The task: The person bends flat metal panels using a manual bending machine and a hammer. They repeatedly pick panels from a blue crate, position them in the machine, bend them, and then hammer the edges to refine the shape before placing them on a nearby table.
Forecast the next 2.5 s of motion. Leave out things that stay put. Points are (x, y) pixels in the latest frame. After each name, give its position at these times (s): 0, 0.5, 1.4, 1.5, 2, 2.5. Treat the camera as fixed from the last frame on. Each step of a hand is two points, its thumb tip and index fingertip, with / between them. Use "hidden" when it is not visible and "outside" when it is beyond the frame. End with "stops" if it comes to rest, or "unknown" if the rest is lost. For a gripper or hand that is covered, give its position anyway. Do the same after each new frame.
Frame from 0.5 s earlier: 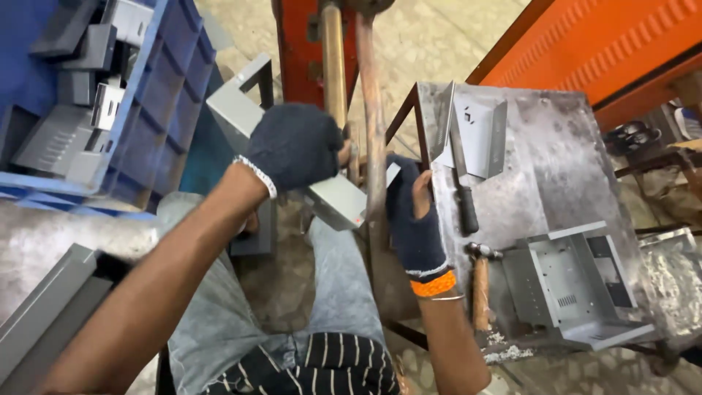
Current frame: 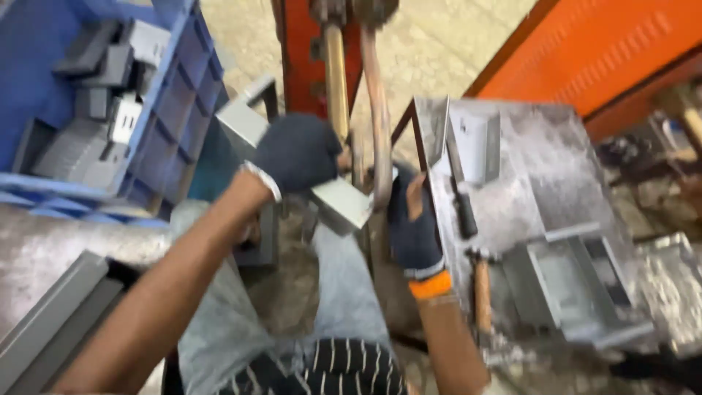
grey bent sheet-metal housing: (305, 173) (328, 271) (595, 269) stops
flat metal file with black handle: (457, 173) (457, 173) (457, 173) (457, 173) (439, 184) (367, 229)
left hand: (328, 170)/(316, 167) (399, 271)/(370, 286) (390, 306)/(386, 303) (362, 282)/(362, 284) (309, 149)/(312, 130) (344, 108)/(357, 97)
right hand: (418, 170)/(373, 166) (464, 248)/(426, 243) (509, 219)/(530, 210) (468, 200)/(485, 188) (430, 232)/(427, 220) (375, 275)/(359, 258)

